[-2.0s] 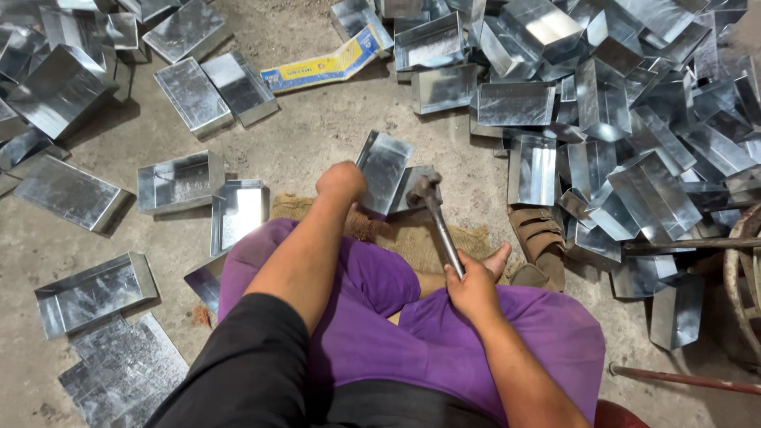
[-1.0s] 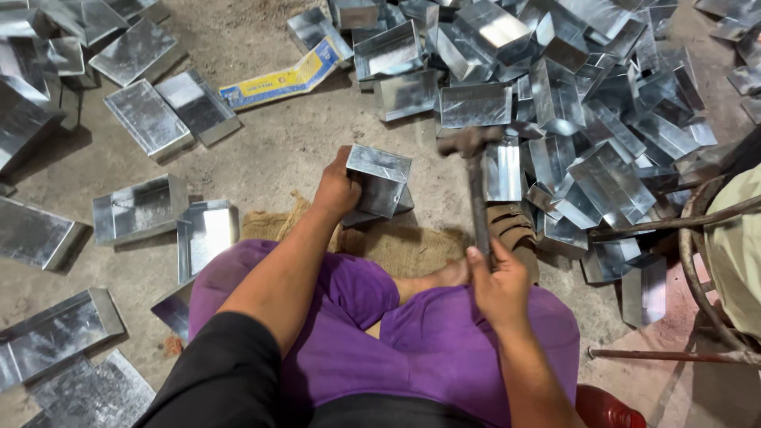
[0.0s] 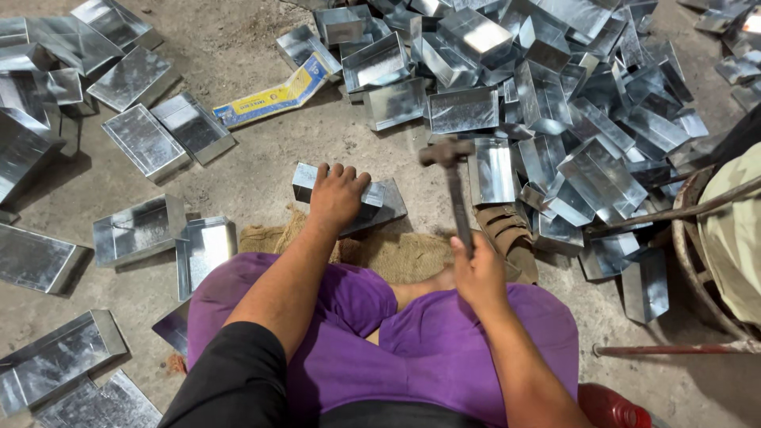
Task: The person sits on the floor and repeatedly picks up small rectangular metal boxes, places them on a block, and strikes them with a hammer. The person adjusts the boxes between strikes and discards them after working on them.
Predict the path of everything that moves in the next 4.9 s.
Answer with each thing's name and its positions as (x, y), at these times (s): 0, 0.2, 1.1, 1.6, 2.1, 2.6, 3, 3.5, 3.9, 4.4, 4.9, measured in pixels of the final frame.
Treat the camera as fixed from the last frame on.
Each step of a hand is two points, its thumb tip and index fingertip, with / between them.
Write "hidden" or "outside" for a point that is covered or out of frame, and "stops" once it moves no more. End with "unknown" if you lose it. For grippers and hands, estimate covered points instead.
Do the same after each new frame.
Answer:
ball-peen hammer: (455, 193) (531, 189) (433, 155) (475, 177) (429, 200) (444, 194) (407, 223) (418, 216) (640, 286) (424, 220) (422, 237)
rectangular metal box: (338, 190) (346, 189) (390, 195) (337, 196) (333, 194) (348, 202) (344, 196) (343, 201) (335, 221) (333, 214) (338, 199)
left hand: (357, 186)/(362, 183) (360, 190)/(366, 170) (361, 193)/(363, 174) (360, 189)/(368, 183) (355, 192)/(364, 184) (364, 236)/(350, 170) (349, 233)/(350, 170) (348, 231)/(333, 169) (342, 208)/(306, 193) (347, 216)/(312, 176) (361, 207)/(331, 167)
right hand: (452, 240)/(457, 241) (500, 243)/(501, 237) (434, 220)/(441, 199) (470, 239)/(477, 220) (437, 246)/(439, 240) (447, 242)/(446, 236) (430, 255)/(432, 240) (436, 250)/(440, 238) (597, 281)/(609, 256) (428, 260)/(426, 260) (423, 256)/(425, 261)

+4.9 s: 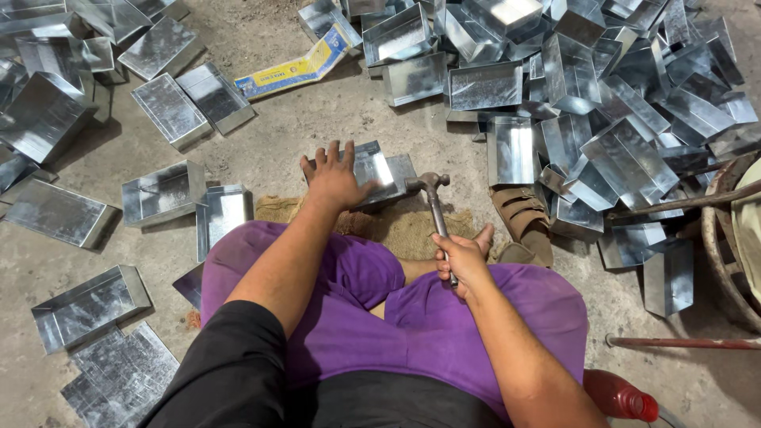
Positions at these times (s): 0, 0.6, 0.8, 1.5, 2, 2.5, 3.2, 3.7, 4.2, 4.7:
ball-peen hammer: (436, 216) (448, 216) (446, 210) (418, 201) (425, 197) (414, 220) (412, 206) (433, 207) (436, 214) (441, 191)
rectangular metal box: (354, 174) (359, 173) (358, 177) (352, 175) (351, 169) (369, 192) (671, 85) stops
rectangular metal box: (189, 287) (189, 287) (189, 287) (189, 287) (189, 287) hidden hidden (220, 283) (235, 251) (340, 165)
left hand: (376, 183)/(348, 140) (378, 202)/(345, 144) (368, 209)/(351, 144) (358, 203)/(352, 140) (356, 200)/(348, 140) (368, 235)/(400, 162) (311, 185)/(304, 156) (222, 269)/(193, 267) (207, 238)/(207, 236) (318, 145)/(328, 135)
right hand: (436, 236)/(437, 242) (441, 233)/(442, 238) (440, 235)/(440, 239) (435, 246)/(437, 225) (428, 243)/(429, 238) (403, 245)/(408, 230) (409, 250)/(417, 231) (433, 247)/(440, 242) (434, 235)/(439, 241) (435, 230)/(438, 230)

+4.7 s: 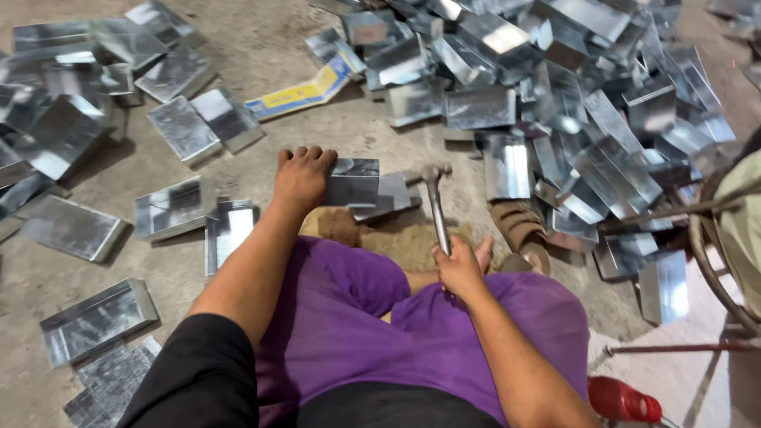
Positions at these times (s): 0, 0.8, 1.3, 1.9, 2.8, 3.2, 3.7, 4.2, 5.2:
ball-peen hammer: (436, 210) (444, 190) (608, 203) (506, 157) (613, 268) (491, 202) (450, 203) (437, 202) (467, 197)
rectangular metal box: (342, 184) (347, 181) (386, 186) (374, 173) (350, 197) (338, 200) (357, 186) (353, 188) (350, 185)
left hand: (322, 167)/(331, 159) (353, 177)/(355, 173) (363, 191)/(367, 171) (353, 177)/(358, 155) (363, 214)/(341, 157) (346, 189)/(320, 173) (354, 221)/(349, 157) (350, 211)/(359, 170) (364, 188)/(369, 180)
right hand: (432, 247)/(435, 247) (447, 241)/(454, 227) (522, 203)/(528, 209) (480, 220)/(488, 208) (547, 239)/(561, 245) (445, 237)/(450, 233) (441, 245)/(442, 238) (435, 247)/(436, 237) (459, 247)/(472, 231)

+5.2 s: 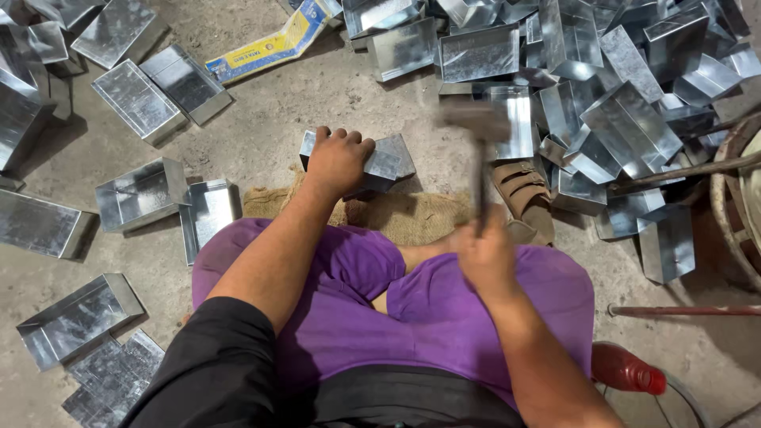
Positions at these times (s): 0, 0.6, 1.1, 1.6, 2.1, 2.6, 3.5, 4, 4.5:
ball-peen hammer: (479, 164) (676, 193) (422, 123) (497, 151) (422, 170) (463, 158) (648, 237) (424, 175) (438, 160)
rectangular metal box: (347, 162) (399, 156) (394, 149) (345, 159) (338, 156) (352, 162) (334, 177) (333, 175) (345, 162)
left hand: (362, 158)/(366, 148) (362, 165)/(365, 139) (354, 158)/(358, 124) (354, 149)/(359, 148) (349, 151)/(359, 147) (368, 186)/(349, 124) (341, 169)/(316, 151) (343, 172)/(321, 143) (338, 196)/(339, 130)
right hand: (473, 220)/(486, 201) (575, 196)/(584, 201) (445, 192)/(451, 167) (474, 203)/(483, 193) (444, 222)/(453, 202) (468, 216)/(474, 204) (532, 220)/(550, 211) (443, 228)/(448, 215) (451, 215)/(456, 202)

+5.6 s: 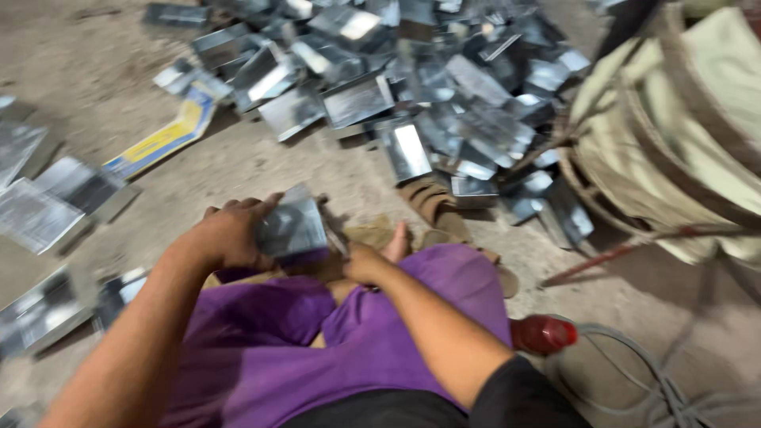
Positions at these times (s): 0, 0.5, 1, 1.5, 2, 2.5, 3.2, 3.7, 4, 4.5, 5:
ball-peen hammer: (338, 241) (332, 235) (341, 234) (355, 221) (354, 230) (343, 190) (336, 196) (407, 162) (405, 184) (361, 201) (354, 185)
rectangular metal box: (285, 228) (515, 81) stops
rectangular metal box: outside outside outside outside (136, 271) (253, 217) (264, 213) (262, 228) (263, 229) (272, 217) (279, 195)
left hand: (276, 271)/(286, 190) (358, 170)/(358, 116) (125, 416)/(86, 406) (112, 427)/outside (140, 280)/(134, 293) (297, 228)/(281, 198) (264, 241)/(245, 187) (264, 220)/(231, 202) (260, 221)/(234, 207) (273, 229)/(243, 191) (249, 195)/(248, 174)
right hand: (341, 264)/(348, 255) (345, 266)/(350, 254) (349, 262)/(357, 261) (360, 243)/(363, 245) (360, 252)/(360, 252) (357, 237)/(360, 220) (365, 239)/(363, 218) (387, 207)/(395, 198) (370, 223)/(373, 219) (372, 244)/(370, 234) (372, 232)/(373, 208)

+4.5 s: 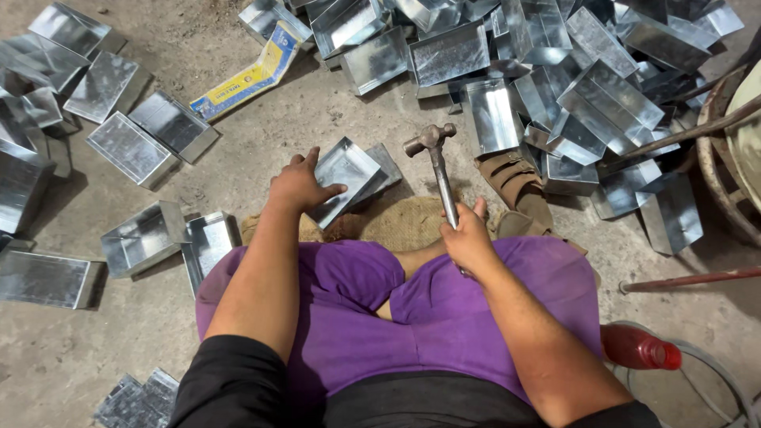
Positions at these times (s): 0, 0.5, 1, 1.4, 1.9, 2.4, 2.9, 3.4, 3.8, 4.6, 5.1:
ball-peen hammer: (441, 178) (444, 164) (572, 96) (372, 140) (448, 183) (435, 172) (486, 130) (445, 158) (627, 154) (470, 142) (438, 168)
rectangular metal box: (340, 181) (349, 162) (350, 174) (347, 175) (347, 202) (342, 175) (321, 177) (330, 184) (372, 176) (341, 195) (321, 183)
left hand: (342, 195)/(315, 149) (323, 157)/(325, 133) (342, 178)/(335, 151) (341, 176)/(333, 148) (338, 185)/(340, 172) (315, 169)/(323, 158) (341, 168)/(347, 164) (351, 169)/(351, 162) (350, 180)/(348, 155) (328, 178)/(335, 165) (338, 219)/(328, 149)
right hand: (446, 228)/(445, 216) (457, 220)/(462, 194) (492, 193)/(519, 184) (408, 202)/(409, 168) (456, 234)/(465, 209) (449, 229)/(455, 203) (484, 218)/(496, 194) (461, 222)/(466, 197) (531, 194)/(556, 194) (474, 212)/(488, 181) (456, 228)/(460, 208)

